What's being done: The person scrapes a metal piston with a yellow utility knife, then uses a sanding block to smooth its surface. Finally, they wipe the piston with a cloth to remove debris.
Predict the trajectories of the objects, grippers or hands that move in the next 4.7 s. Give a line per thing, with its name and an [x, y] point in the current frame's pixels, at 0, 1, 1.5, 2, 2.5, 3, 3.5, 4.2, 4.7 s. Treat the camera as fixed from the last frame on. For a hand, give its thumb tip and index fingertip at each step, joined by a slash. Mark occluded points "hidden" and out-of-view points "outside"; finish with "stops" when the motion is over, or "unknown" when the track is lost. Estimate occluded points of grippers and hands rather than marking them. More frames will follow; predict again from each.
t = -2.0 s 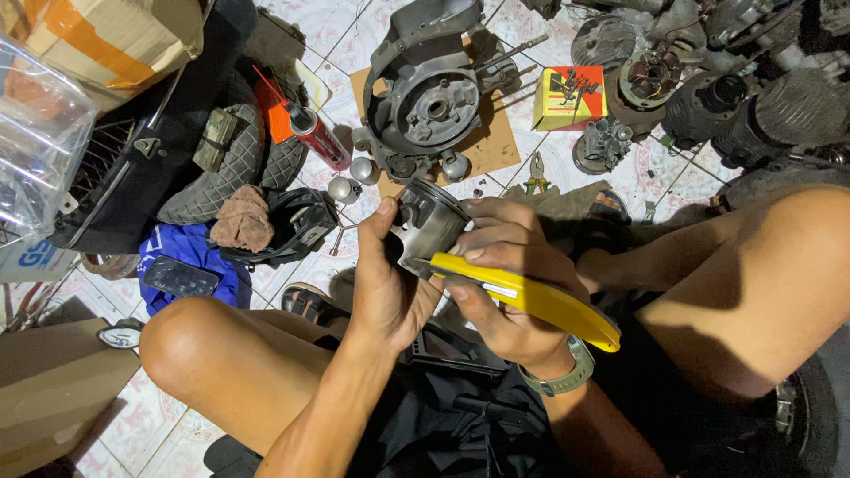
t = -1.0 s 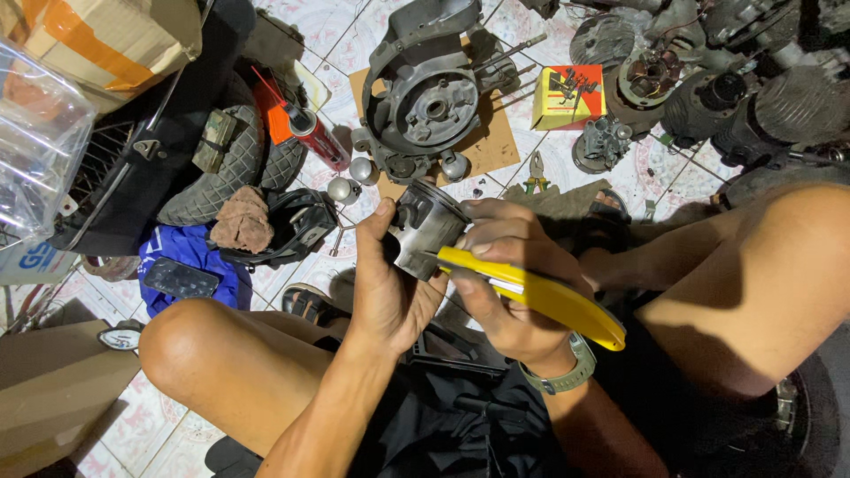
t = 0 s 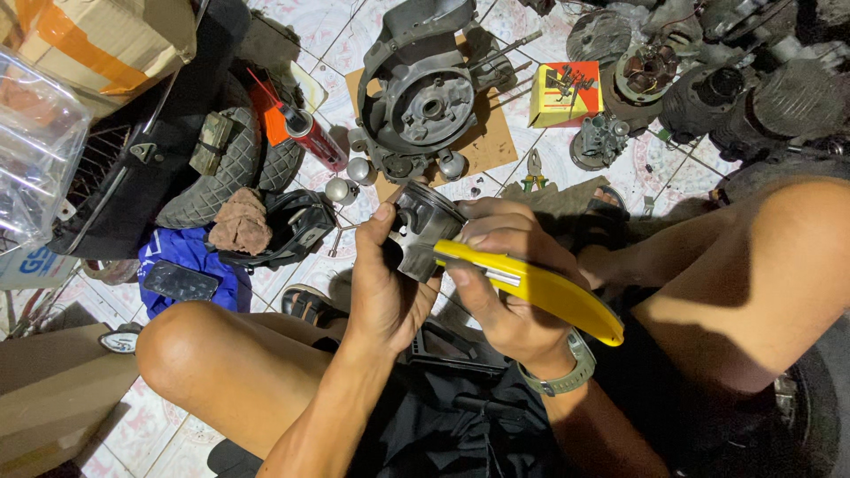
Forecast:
metal piston: [421, 231] [421, 235] [416, 240] [406, 232] [401, 237] [399, 237] [399, 239] [393, 229] [395, 230]
yellow utility knife: [530, 285] [551, 274] [566, 254] [504, 327] [472, 328] [471, 334] [472, 334] [551, 250] [523, 267]
left hand: [383, 206]/[427, 194] [379, 207]/[438, 214] [373, 204]/[425, 215] [364, 213]/[400, 175] [356, 220]/[390, 187] [354, 221]/[391, 189] [357, 223]/[394, 189] [331, 202]/[417, 194] [360, 195]/[422, 195]
right hand: [452, 264]/[474, 250] [482, 252]/[504, 233] [490, 224]/[508, 214] [442, 289]/[458, 268] [423, 295]/[421, 270] [420, 298]/[422, 280] [425, 306]/[420, 283] [490, 233]/[499, 209] [452, 257]/[466, 234]

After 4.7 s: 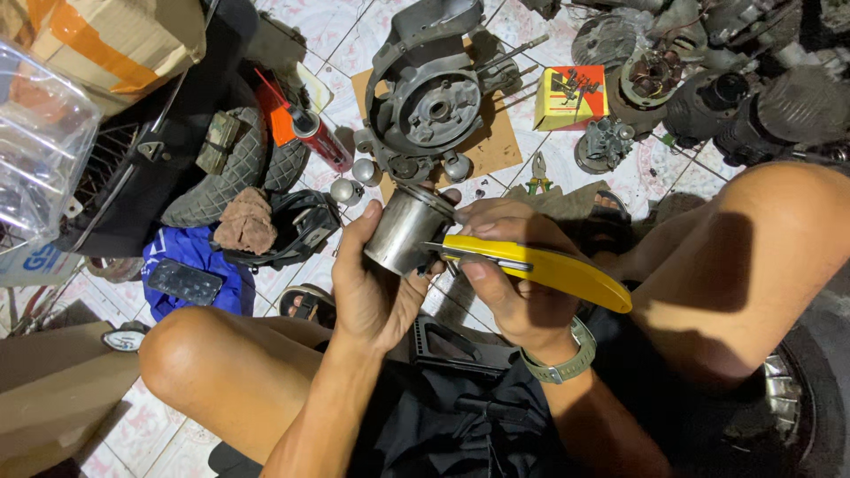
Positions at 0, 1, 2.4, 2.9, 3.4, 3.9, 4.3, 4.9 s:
yellow utility knife: [538, 267] [518, 278] [511, 289] [511, 286] [518, 279] [516, 283] [518, 278] [510, 286]
left hand: [374, 195]/[434, 196] [373, 200]/[418, 202] [372, 206]/[416, 219] [369, 202]/[413, 220] [372, 202]/[415, 220] [371, 203]/[418, 219] [370, 203]/[418, 217] [367, 201]/[413, 210]
right hand: [467, 257]/[481, 234] [446, 265]/[463, 245] [434, 278]/[451, 257] [443, 270]/[455, 253] [446, 262]/[462, 245] [445, 267]/[457, 250] [446, 260]/[461, 246] [431, 280]/[445, 260]

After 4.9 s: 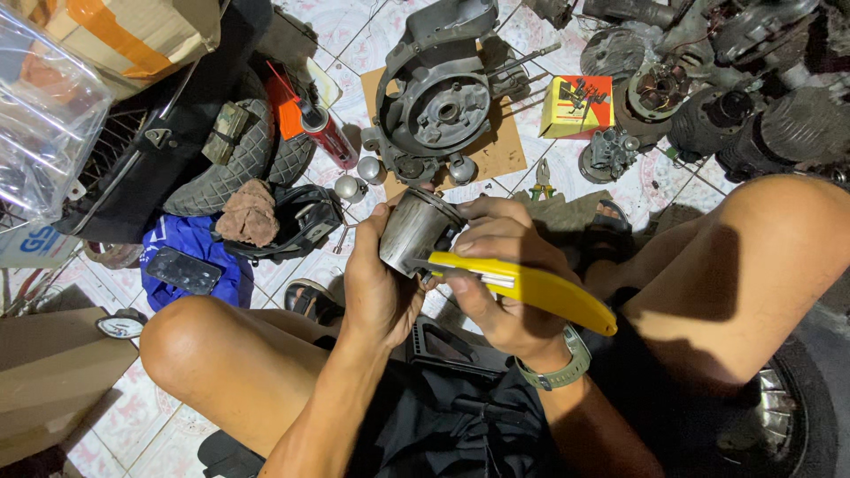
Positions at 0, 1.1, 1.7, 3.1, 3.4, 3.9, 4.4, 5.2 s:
right hand: [447, 274]/[461, 255] [451, 272]/[465, 254] [453, 266]/[467, 248] [453, 269]/[470, 252] [461, 271]/[472, 250] [467, 266]/[479, 243] [468, 263]/[481, 244] [453, 275]/[468, 253]

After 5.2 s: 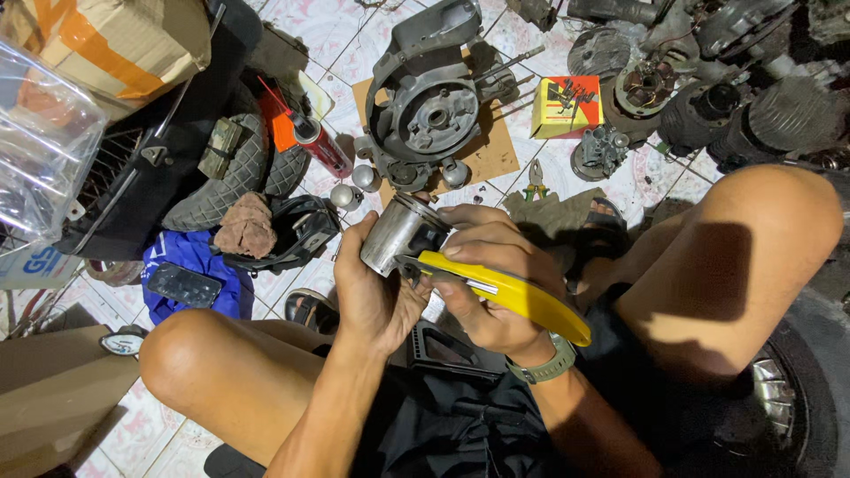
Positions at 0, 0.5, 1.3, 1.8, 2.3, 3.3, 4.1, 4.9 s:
right hand: [436, 280]/[450, 258] [435, 279]/[448, 260] [447, 268]/[459, 253] [448, 267]/[462, 248] [448, 263]/[464, 245] [446, 266]/[460, 245] stops

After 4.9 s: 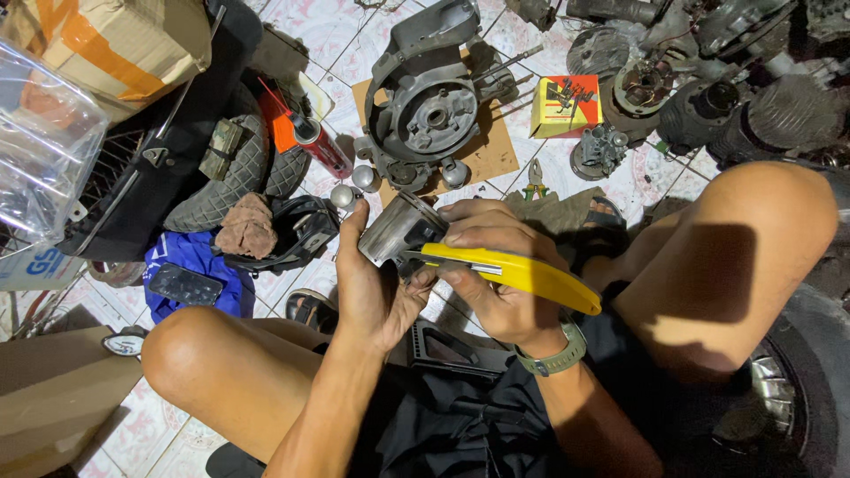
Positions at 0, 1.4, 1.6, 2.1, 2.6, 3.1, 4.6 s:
metal piston: [401, 235] [404, 232] [407, 231] [412, 225] [400, 211] [411, 201] [391, 211]
yellow utility knife: [513, 272] [549, 250] [549, 253] [575, 235] [496, 236] [494, 268] [470, 278]
olive-grey cloth rag: [556, 211] [556, 211] [556, 211] [556, 211] [556, 211] [556, 211] [551, 167]
left hand: [361, 197]/[424, 215] [356, 192]/[420, 214] [364, 193]/[433, 195] [378, 208]/[419, 179] [371, 201]/[402, 190] [390, 195]/[402, 167] [366, 186]/[401, 184]
right hand: [446, 265]/[453, 245] [496, 237]/[498, 218] [492, 239]/[500, 219] [521, 215]/[527, 199] [484, 256]/[491, 249] [487, 289]/[504, 277] [597, 177]/[603, 175]

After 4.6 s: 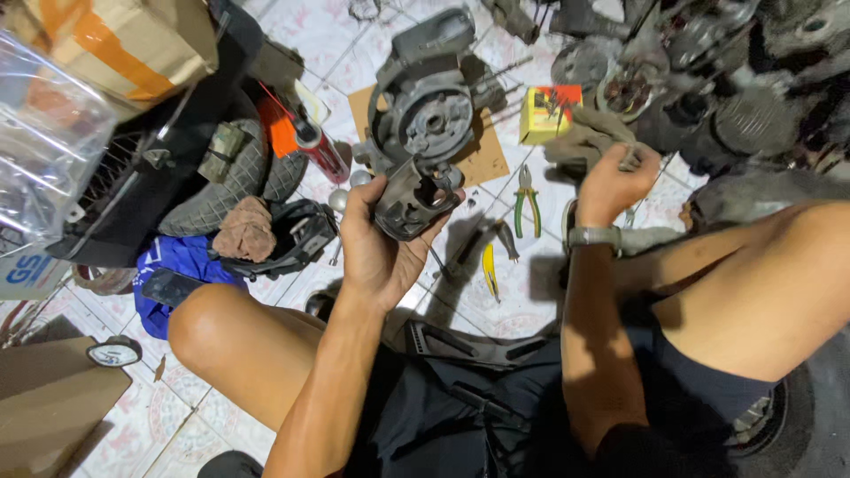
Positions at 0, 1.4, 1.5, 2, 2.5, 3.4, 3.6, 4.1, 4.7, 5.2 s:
metal piston: [414, 200] [403, 219] [399, 212] [450, 217] [410, 219] [435, 199] [434, 201] [440, 198] [440, 205] [446, 205]
olive-grey cloth rag: [588, 141] [571, 181] stops
thin dark sanding block: [467, 247] [474, 224] [474, 218] [477, 192] [487, 123] [463, 200] [463, 197] [469, 200] [483, 189] [467, 214]
left hand: [385, 170]/[426, 168] [365, 211]/[406, 195] [365, 208]/[404, 191] [408, 219]/[452, 190] [367, 215]/[404, 180] [399, 187]/[427, 163] [400, 189]/[420, 167] [414, 187]/[437, 172] [401, 187]/[438, 180] [406, 188]/[441, 175]
right hand: [629, 149]/[636, 146] [485, 218]/[488, 200] [476, 220]/[483, 224] [471, 186]/[470, 172] [490, 144]/[476, 111] [464, 219]/[457, 220] [474, 207]/[467, 214] [486, 214]/[485, 220] [498, 204]/[502, 210] [485, 226]/[472, 228]

